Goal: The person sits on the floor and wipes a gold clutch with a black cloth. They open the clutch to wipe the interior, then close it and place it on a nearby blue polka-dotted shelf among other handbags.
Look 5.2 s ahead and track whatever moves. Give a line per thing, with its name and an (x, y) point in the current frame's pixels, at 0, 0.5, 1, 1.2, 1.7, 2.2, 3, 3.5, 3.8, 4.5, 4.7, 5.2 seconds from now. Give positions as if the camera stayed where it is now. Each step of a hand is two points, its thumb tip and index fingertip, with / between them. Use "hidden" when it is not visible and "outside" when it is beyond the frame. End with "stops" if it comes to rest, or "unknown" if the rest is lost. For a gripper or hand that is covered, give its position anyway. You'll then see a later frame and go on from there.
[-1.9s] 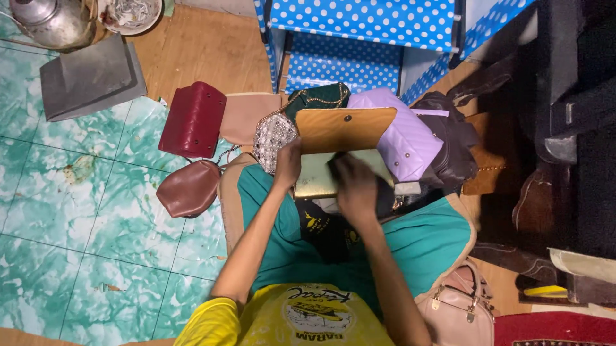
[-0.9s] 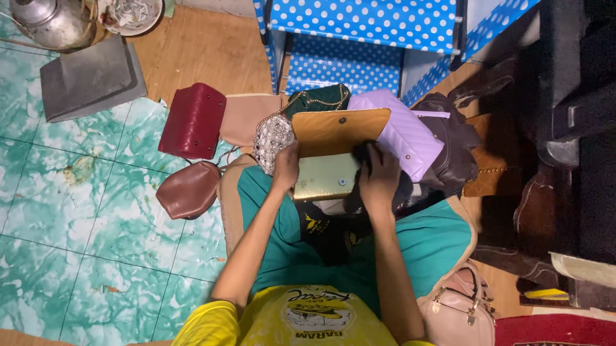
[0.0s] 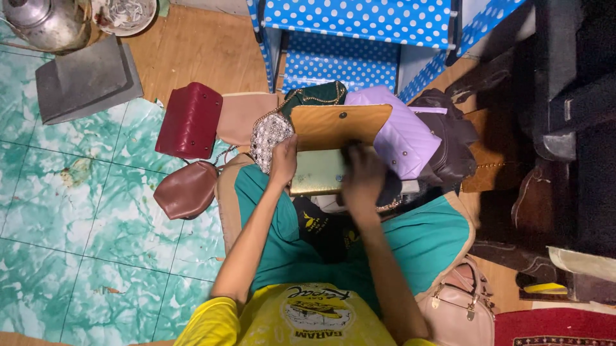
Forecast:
black cloth: (372, 179) (352, 187) (362, 186) (373, 178) (356, 189) (386, 183) (371, 195) stops
left hand: (295, 138)/(298, 156) (292, 145)/(300, 154) (293, 145)/(301, 142) (295, 142)/(304, 145) (294, 142)/(300, 156) (290, 141)/(294, 157) (289, 129)/(293, 137) (300, 136)/(308, 123) (304, 148)/(302, 117) (311, 155)/(302, 123) (314, 169)/(300, 114) (314, 166)/(309, 121)
right hand: (346, 167)/(348, 150) (309, 177)/(302, 158) (332, 183)/(327, 165) (350, 171)/(353, 155) (327, 179)/(323, 165) (359, 166)/(358, 149) (375, 153)/(378, 131) (393, 141)/(383, 133) (374, 154)/(381, 134) (373, 156)/(393, 124) (386, 148)/(402, 120) (378, 155)/(389, 126)

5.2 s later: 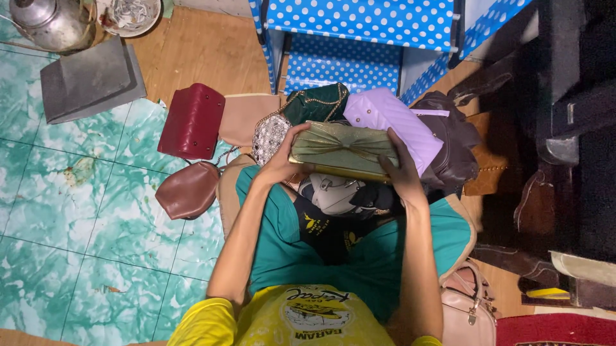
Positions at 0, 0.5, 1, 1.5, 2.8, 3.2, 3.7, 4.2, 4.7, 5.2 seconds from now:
gold clutch: (344, 151) (342, 147) (337, 140) (341, 112) (328, 104) (319, 99) (304, 78) (297, 75) (298, 72) (291, 73)
dark green quilted bag with gold chain: (316, 104) (316, 104) (316, 104) (316, 104) (252, 127) (230, 125) stops
left hand: (315, 168)/(311, 123) (301, 141)/(300, 122) (304, 138)/(293, 115) (310, 137)/(311, 112) (268, 134)/(259, 116) (307, 132)/(306, 111) (297, 112)/(295, 95) (285, 102)/(286, 90) (284, 90)/(285, 77) (279, 95)/(279, 90)
right hand: (379, 157)/(391, 129) (394, 156)/(393, 140) (373, 162)/(372, 163) (370, 145)/(363, 147) (346, 132)/(349, 121) (335, 124)/(340, 112) (315, 110)/(321, 86) (309, 111)/(309, 82) (307, 94)/(309, 69) (301, 95)/(299, 73)

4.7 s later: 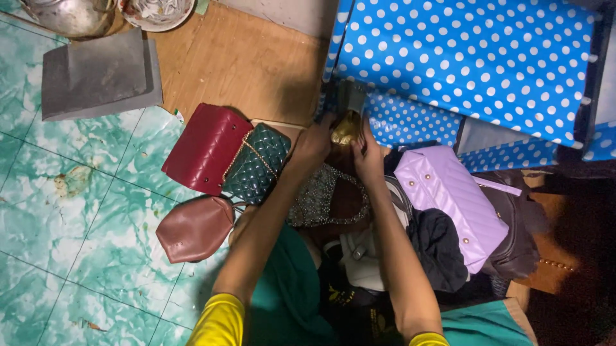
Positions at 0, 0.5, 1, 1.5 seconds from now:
gold clutch: (348, 113) (339, 111) stops
left hand: (328, 131)/(332, 117) (319, 133)/(320, 126) (311, 130)/(313, 133) (321, 134)/(322, 137)
right hand: (353, 140)/(363, 113) (345, 138)/(350, 114) (339, 141)/(346, 116) (345, 137)/(348, 112)

